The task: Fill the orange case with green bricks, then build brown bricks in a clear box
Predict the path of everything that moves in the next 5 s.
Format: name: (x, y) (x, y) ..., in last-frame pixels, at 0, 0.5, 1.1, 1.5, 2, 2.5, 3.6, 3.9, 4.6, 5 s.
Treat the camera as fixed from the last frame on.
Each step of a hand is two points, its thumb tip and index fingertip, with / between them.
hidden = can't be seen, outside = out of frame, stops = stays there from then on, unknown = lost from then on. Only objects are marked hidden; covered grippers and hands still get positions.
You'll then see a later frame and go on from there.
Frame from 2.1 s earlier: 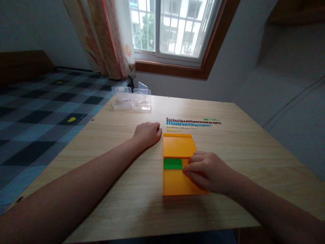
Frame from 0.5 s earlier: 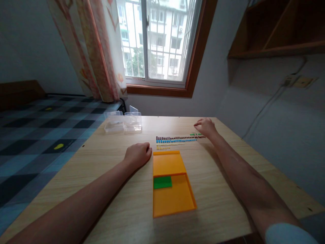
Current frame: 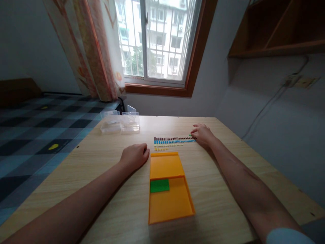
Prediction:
small green brick: (190, 135) (191, 134) (180, 163) (179, 177) (178, 192) (171, 181) stops
right hand: (193, 134)/(191, 133) (192, 133)/(191, 133) (188, 162)/(184, 168) (183, 190)/(183, 196) (184, 193)/(184, 200) (179, 187)/(173, 188) (179, 182)/(176, 187) (196, 140)/(193, 140) (193, 134)/(192, 134) (192, 135)/(191, 135)

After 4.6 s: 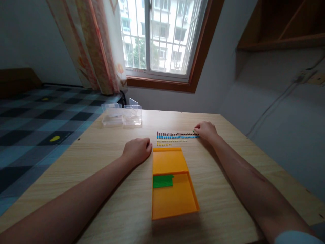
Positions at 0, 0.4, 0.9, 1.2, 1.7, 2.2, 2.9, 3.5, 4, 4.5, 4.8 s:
few small green bricks: (194, 131) (194, 131) (193, 125) (190, 144) (182, 186) (180, 178) (176, 178) stops
right hand: (196, 130)/(195, 130) (195, 131)/(194, 131) (194, 128)/(193, 130) (187, 193)/(188, 202) (187, 182)/(184, 187) (186, 182)/(184, 187) (182, 182)/(182, 187) (181, 181)/(181, 185) (180, 179)/(180, 184) (180, 179)/(179, 184) (194, 155)/(191, 159)

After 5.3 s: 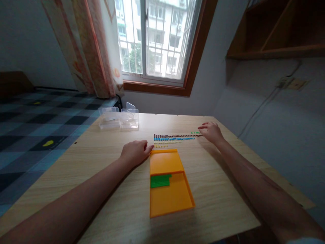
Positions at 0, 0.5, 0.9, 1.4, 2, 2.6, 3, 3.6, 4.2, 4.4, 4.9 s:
few small green bricks: (192, 133) (192, 132) (191, 132) (181, 171) (179, 179) (177, 185) (176, 183) (172, 179) stops
right hand: (200, 129)/(198, 129) (192, 132)/(192, 132) (191, 128)/(192, 126) (185, 171)/(183, 176) (182, 189)/(181, 196) (178, 184)/(180, 188) (179, 185)/(180, 189) (176, 182)/(177, 186) (176, 183)/(176, 187) (176, 182)/(176, 187) (196, 141)/(193, 142)

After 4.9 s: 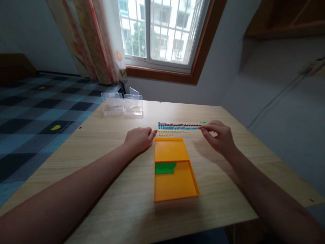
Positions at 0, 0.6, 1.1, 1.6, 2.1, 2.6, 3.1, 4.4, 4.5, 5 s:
few small green bricks: (201, 123) (201, 123) (201, 123) (201, 123) (202, 121) (200, 121) (197, 119) (179, 177) stops
right hand: (203, 130)/(200, 130) (211, 118)/(212, 118) (204, 120)/(201, 121) (202, 120)/(200, 121) (202, 119)/(203, 120) (201, 123)/(200, 122) (199, 118)/(198, 119) (183, 174)/(184, 179) (186, 179)/(189, 184) (184, 177)/(185, 182)

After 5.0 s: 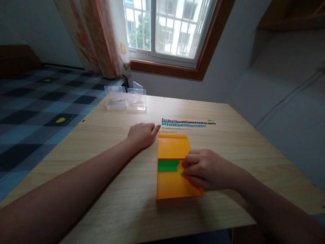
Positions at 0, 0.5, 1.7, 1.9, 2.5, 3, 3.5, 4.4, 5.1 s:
few small green bricks: (182, 174) (179, 167) (178, 168) (179, 168) (178, 168) (178, 168) (174, 166) hidden hidden
right hand: (187, 176)/(188, 180) (183, 170)/(183, 174) (182, 170)/(182, 174) (183, 170)/(183, 175) (182, 169)/(183, 175) (182, 170)/(184, 175) (223, 117)/(219, 117) (207, 116)/(208, 114) (206, 118)/(206, 117)

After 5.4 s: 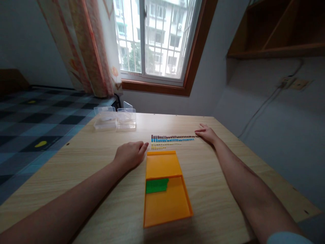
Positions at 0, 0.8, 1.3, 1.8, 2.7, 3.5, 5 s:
few small green bricks: (196, 133) (189, 141) (182, 171) (173, 205) (166, 191) (165, 191) (168, 193)
right hand: (195, 134)/(195, 131) (192, 142)/(191, 140) (174, 206)/(175, 208) (179, 203)/(179, 207) (172, 192)/(173, 195) (172, 193)/(172, 198) (177, 191)/(176, 196)

